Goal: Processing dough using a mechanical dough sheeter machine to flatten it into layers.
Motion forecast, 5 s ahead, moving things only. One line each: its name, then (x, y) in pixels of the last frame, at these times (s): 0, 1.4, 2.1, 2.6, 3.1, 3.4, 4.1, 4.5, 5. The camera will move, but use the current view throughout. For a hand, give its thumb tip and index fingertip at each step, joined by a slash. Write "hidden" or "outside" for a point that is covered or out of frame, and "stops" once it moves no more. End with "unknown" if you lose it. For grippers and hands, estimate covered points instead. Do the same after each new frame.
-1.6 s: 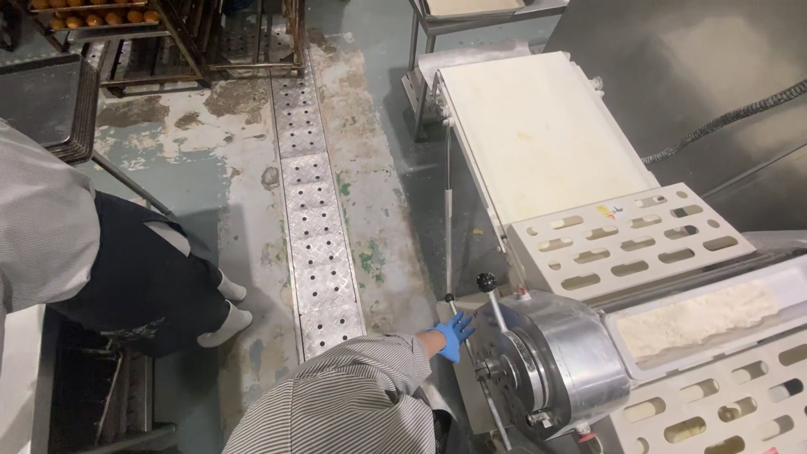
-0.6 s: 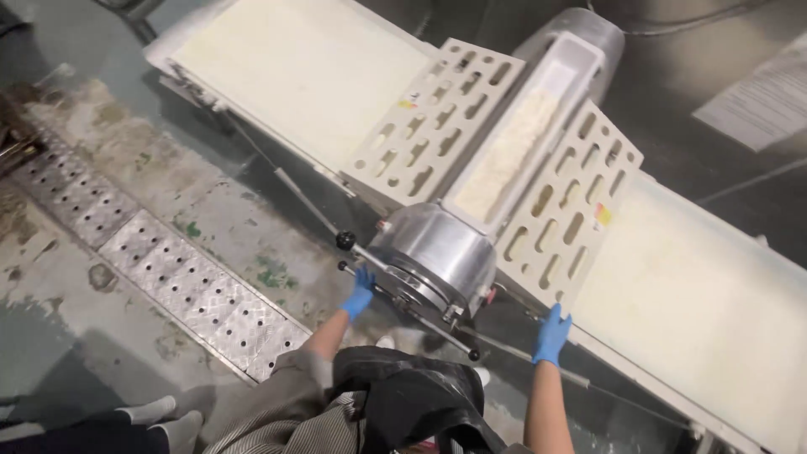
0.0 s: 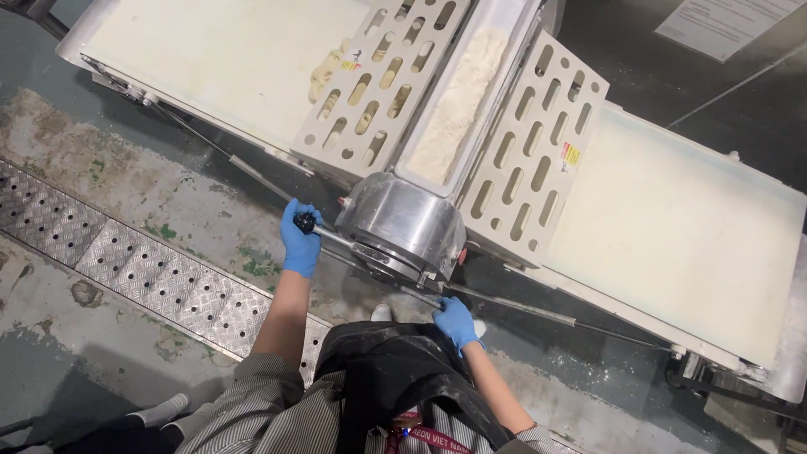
thickness lever with large black knob: (305, 222) (407, 256) (450, 282) (445, 285) (442, 282) (441, 281) (439, 283) (435, 282) (456, 302)
metal direction control bar with small black end knobs: (385, 277) (387, 281) (399, 286) (401, 287) (402, 285) (402, 285) (400, 287) (397, 288) (385, 284)
left hand: (295, 203)/(306, 208) (418, 269)/(445, 239) (440, 284)/(457, 276) (440, 290)/(450, 283) (440, 290)/(447, 282) (440, 289)/(449, 281) (437, 290)/(449, 284) (439, 291)/(446, 285) (447, 308)/(455, 291)
right hand: (434, 310)/(439, 299) (425, 322)/(438, 289) (437, 312)/(443, 311) (445, 309)/(444, 304) (443, 311)/(444, 304) (442, 313)/(446, 304) (440, 315)/(447, 305) (440, 316)/(448, 308) (428, 326)/(442, 302)

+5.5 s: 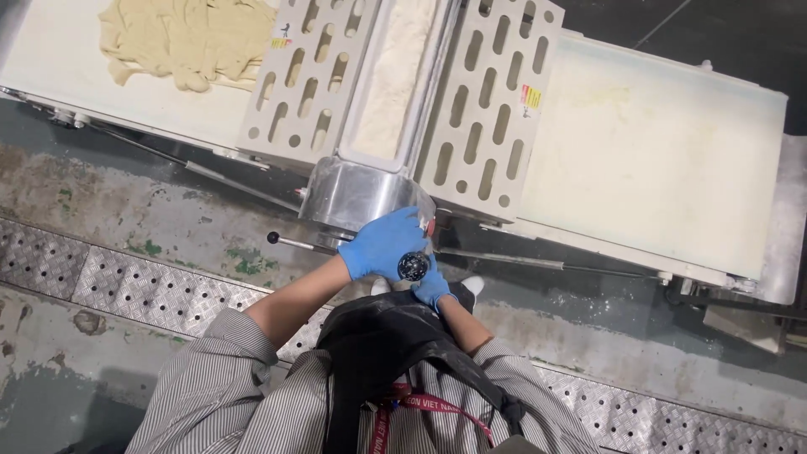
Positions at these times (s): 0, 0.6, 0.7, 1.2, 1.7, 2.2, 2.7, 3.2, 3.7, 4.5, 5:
pale yellow dough: (189, 40) (189, 40) (189, 40) (189, 40) (189, 40) (544, 158) (591, 153) (578, 164) (609, 172) (612, 160) (595, 155)
metal direction control bar with small black end knobs: (347, 255) (346, 251) (346, 250) (352, 259) (352, 259) (352, 259) (356, 275) (363, 268) (392, 267) stops
left hand: (403, 271)/(413, 251) (411, 269)/(407, 254) (412, 268)/(407, 253) (419, 247)/(426, 230) (394, 219)/(400, 214) (371, 268)/(348, 274) (407, 273)/(409, 277) (402, 275)/(406, 279) (478, 254)/(480, 256) (553, 167)/(532, 160) (545, 165)/(526, 158)
right hand: (412, 288)/(416, 263) (412, 285)/(412, 262) (412, 285)/(413, 260) (442, 271)/(450, 255) (639, 201)/(641, 195) (600, 174)/(608, 177) (650, 163)/(643, 156) (638, 166)/(650, 163) (649, 190)/(658, 186) (617, 190)/(630, 175) (606, 188)/(612, 180)

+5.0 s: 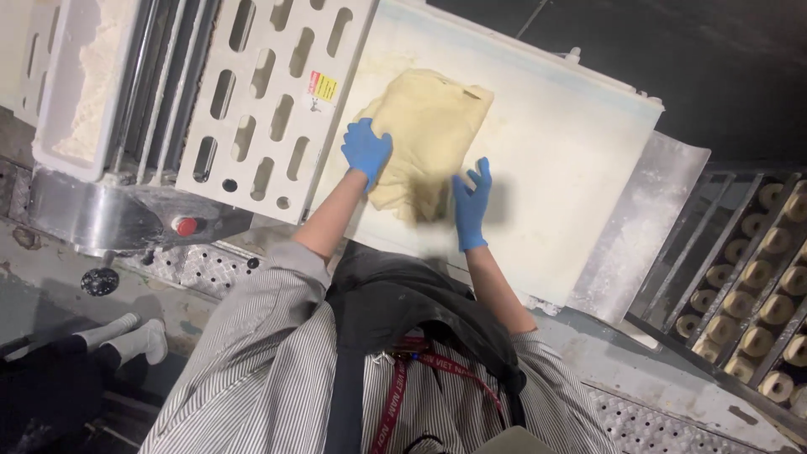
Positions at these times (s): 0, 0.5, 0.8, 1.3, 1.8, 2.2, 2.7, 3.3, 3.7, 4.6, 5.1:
pale yellow dough: (422, 141) (420, 152) (424, 161) (414, 153) (417, 155) (376, 151) stops
thickness lever with large black knob: (100, 281) (100, 281) (100, 281) (100, 281) (86, 290) outside (49, 200) (47, 190) (56, 191) (48, 196) outside
metal direction control bar with small black end knobs: (183, 250) (183, 250) (183, 250) (183, 250) (183, 250) (183, 250) (177, 250) (181, 239) (181, 239) (185, 240) (171, 228)
left hand: (392, 135)/(372, 121) (393, 163)/(387, 167) (404, 190)/(407, 198) (368, 209)/(365, 203) (127, 257)/(42, 282) (31, 213)/outside (101, 217)/(106, 197) (38, 160)/(68, 173) (46, 162)/(76, 177) (37, 167)/(69, 180) outside
right hand: (455, 178)/(478, 163) (424, 146)/(437, 120) (419, 125)/(439, 107) (421, 139)/(448, 103) (382, 193)/(401, 152) (356, 200)/(391, 177) (328, 207)/(343, 197) (323, 198)/(345, 188) (338, 192)/(356, 183) (261, 249)/(276, 250) (250, 261)/(267, 234)

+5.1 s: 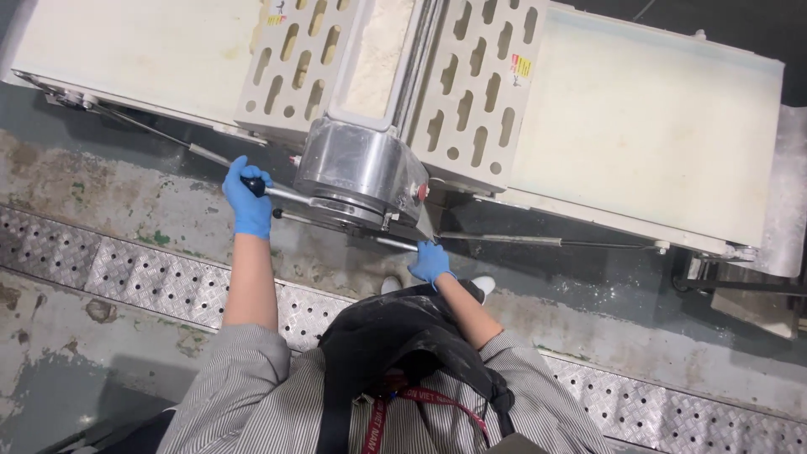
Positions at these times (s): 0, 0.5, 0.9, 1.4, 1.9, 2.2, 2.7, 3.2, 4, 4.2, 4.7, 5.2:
thickness lever with large black knob: (253, 187) (320, 200) (322, 203) (325, 205) (378, 227) (387, 234) (386, 233) (384, 233) (384, 238) (385, 241) (404, 250) (405, 250)
metal direction control bar with small black end knobs: (353, 232) (353, 235) (354, 238) (355, 237) (372, 248) (376, 249) (374, 251) (371, 251) (371, 253) (370, 252) (360, 250) (360, 252)
left hand: (249, 160)/(253, 175) (339, 180)/(337, 207) (338, 183)/(337, 211) (338, 185)/(337, 211) (406, 219)/(400, 229) (407, 244)/(413, 217) (411, 243)/(412, 233) (407, 242)/(407, 237) (409, 244)/(407, 240) (408, 243)/(408, 240) (410, 258)/(417, 245) (415, 256)/(420, 244)
right hand: (409, 268)/(420, 244) (406, 272)/(415, 239) (408, 272)/(415, 241) (409, 274)/(416, 243) (417, 266)/(425, 264) (422, 268)/(429, 265) (423, 275)/(431, 262) (420, 280)/(425, 257) (422, 278)/(426, 261) (421, 283)/(428, 257) stops

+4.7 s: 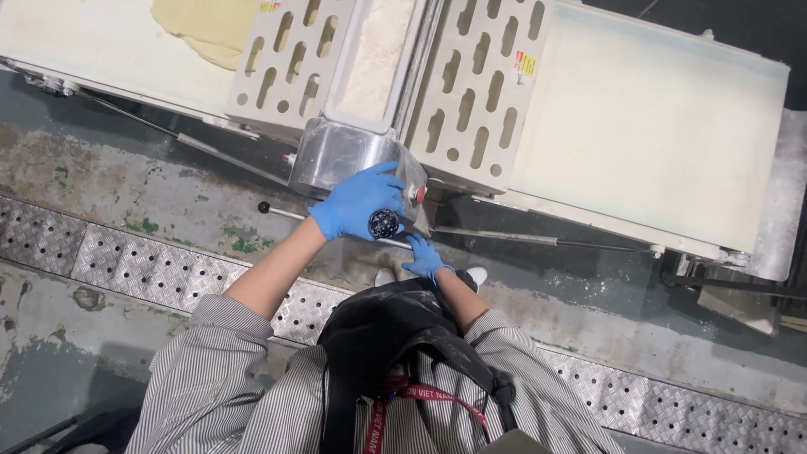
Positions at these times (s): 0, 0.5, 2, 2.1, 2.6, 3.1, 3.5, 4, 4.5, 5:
left hand: (389, 232)/(397, 218) (394, 229)/(400, 218) (391, 226)/(396, 219) (391, 223)/(394, 217) (401, 221)/(389, 218) (393, 230)/(388, 219) (394, 227)/(390, 216) (395, 221)/(390, 214) stops
right hand: (401, 266)/(407, 235) (402, 266)/(408, 235) (399, 265)/(406, 236) (399, 265)/(406, 235) (404, 255)/(416, 253) (408, 250)/(411, 248) (409, 249)/(411, 246) (414, 246)/(412, 242) (417, 250)/(413, 239) (417, 253)/(411, 240)

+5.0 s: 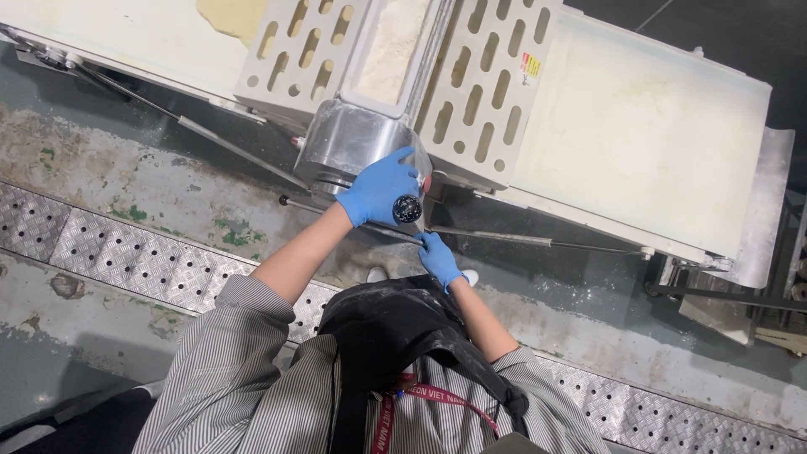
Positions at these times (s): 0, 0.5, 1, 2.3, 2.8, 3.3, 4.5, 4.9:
pale yellow dough: (232, 16) (232, 16) (232, 16) (232, 16) (232, 16) (566, 162) (599, 166) (640, 173)
thickness lever with large black knob: (406, 209) (404, 214) (409, 237) hidden (473, 272) stops
metal direction control bar with small black end knobs: (358, 222) (357, 224) (353, 241) (353, 241) (353, 241) (353, 241) (353, 241) (364, 279)
left hand: (410, 207)/(406, 202) (408, 211)/(406, 204) (412, 233)/(403, 228) (601, 262)/(603, 228) (595, 251)/(596, 228) (581, 213)/(566, 191) (498, 231)/(484, 227) (398, 277)/(404, 280)
right hand: (422, 248)/(416, 235) (418, 253)/(418, 241) (443, 255)/(441, 245) (665, 386)/(669, 382) (687, 235)/(716, 234) (692, 214)/(717, 207) (594, 177)/(597, 148) (603, 196)/(615, 172)

